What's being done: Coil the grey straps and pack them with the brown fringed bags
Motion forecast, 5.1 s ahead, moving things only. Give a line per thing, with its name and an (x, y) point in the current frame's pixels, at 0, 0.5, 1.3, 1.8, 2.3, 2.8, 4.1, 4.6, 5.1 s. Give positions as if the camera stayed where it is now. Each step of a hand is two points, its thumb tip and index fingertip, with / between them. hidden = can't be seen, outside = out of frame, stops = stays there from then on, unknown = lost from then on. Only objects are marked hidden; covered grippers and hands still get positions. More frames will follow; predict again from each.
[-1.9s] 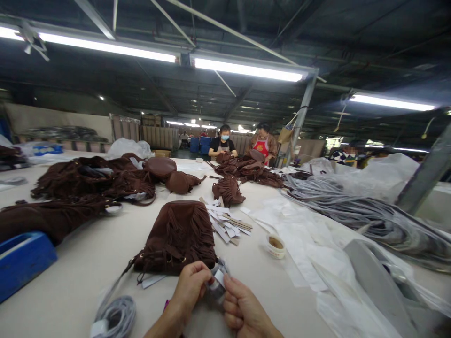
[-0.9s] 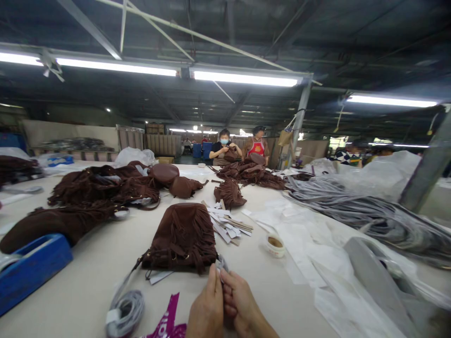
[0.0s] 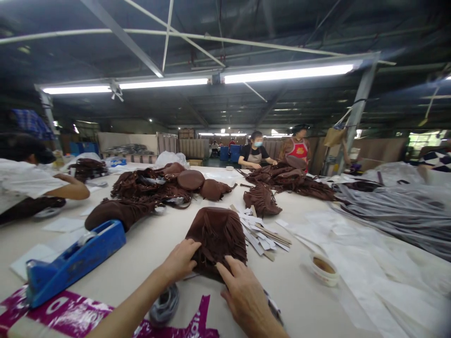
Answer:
left hand: (190, 263)/(202, 248) (196, 278)/(200, 267) (190, 280)/(197, 268) (194, 293)/(204, 285) (194, 287)/(202, 294) (196, 268)/(212, 248) (208, 274)/(203, 283) (200, 277)/(200, 280) (206, 277)/(201, 281)
right hand: (228, 291)/(217, 266) (205, 260)/(200, 240) (209, 263)/(199, 256) (213, 252)/(212, 258) (203, 273)/(206, 279) (206, 265)/(207, 270) (217, 269)/(210, 264) (214, 260)/(213, 262) (216, 260)/(214, 263)

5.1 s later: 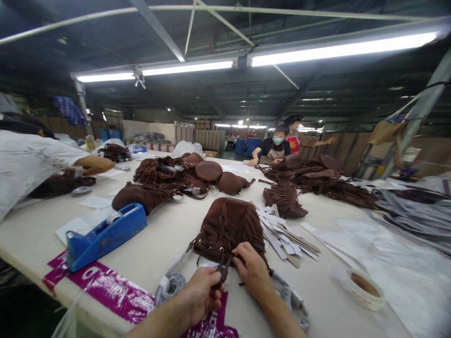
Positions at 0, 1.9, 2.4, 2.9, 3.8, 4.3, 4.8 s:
brown fringed bag: (231, 230) (229, 244) (230, 242) (229, 242) (231, 234) (232, 237) (233, 239)
white tissue paper sheet: hidden hidden hidden outside (229, 297) (222, 303) (219, 305)
left hand: (225, 273)/(221, 277) (227, 295)/(226, 298) (231, 290)/(228, 296) (232, 279)/(228, 281) (232, 280)/(227, 283) (222, 279)/(214, 257) (220, 286)/(222, 277)
right hand: (237, 257)/(234, 260) outside outside outside (240, 273)/(236, 269) (233, 290)/(226, 280) (236, 278)/(220, 283)

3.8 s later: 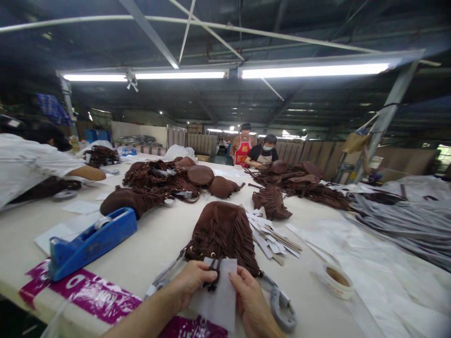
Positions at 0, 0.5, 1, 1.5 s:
white tissue paper sheet: (219, 294) (212, 301) (210, 302) (207, 302)
left hand: (222, 277)/(218, 281) (213, 278)/(206, 258) (211, 284)/(213, 276) (217, 289)/(214, 276)
right hand: (230, 270)/(226, 268) (223, 286)/(217, 279) (226, 275)/(211, 281) (213, 282)/(221, 288)

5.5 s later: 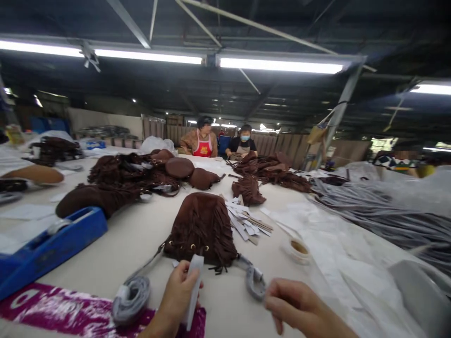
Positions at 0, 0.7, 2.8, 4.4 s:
right hand: (272, 304)/(278, 318) (203, 275)/(205, 281) (263, 276)/(259, 274) (215, 266)/(214, 276)

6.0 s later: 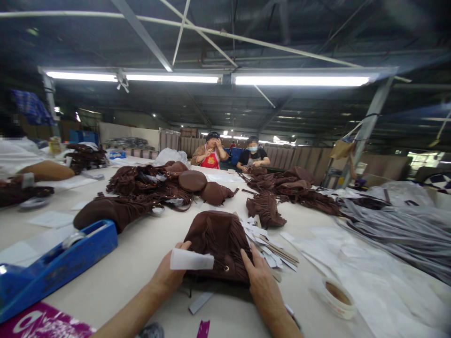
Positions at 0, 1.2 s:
white tissue paper sheet: (192, 260) (195, 270)
left hand: (186, 260)/(193, 245) (193, 266)/(198, 271)
right hand: (259, 274)/(242, 252) (242, 274)/(236, 276)

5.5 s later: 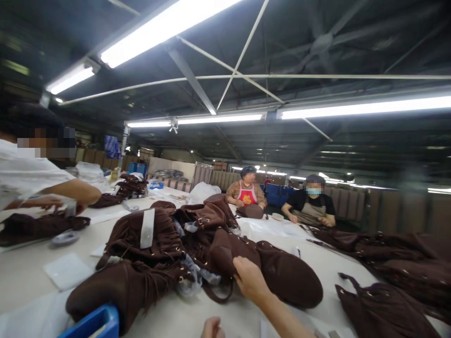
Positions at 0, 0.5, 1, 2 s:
brown bag with round base: (233, 254) outside outside outside

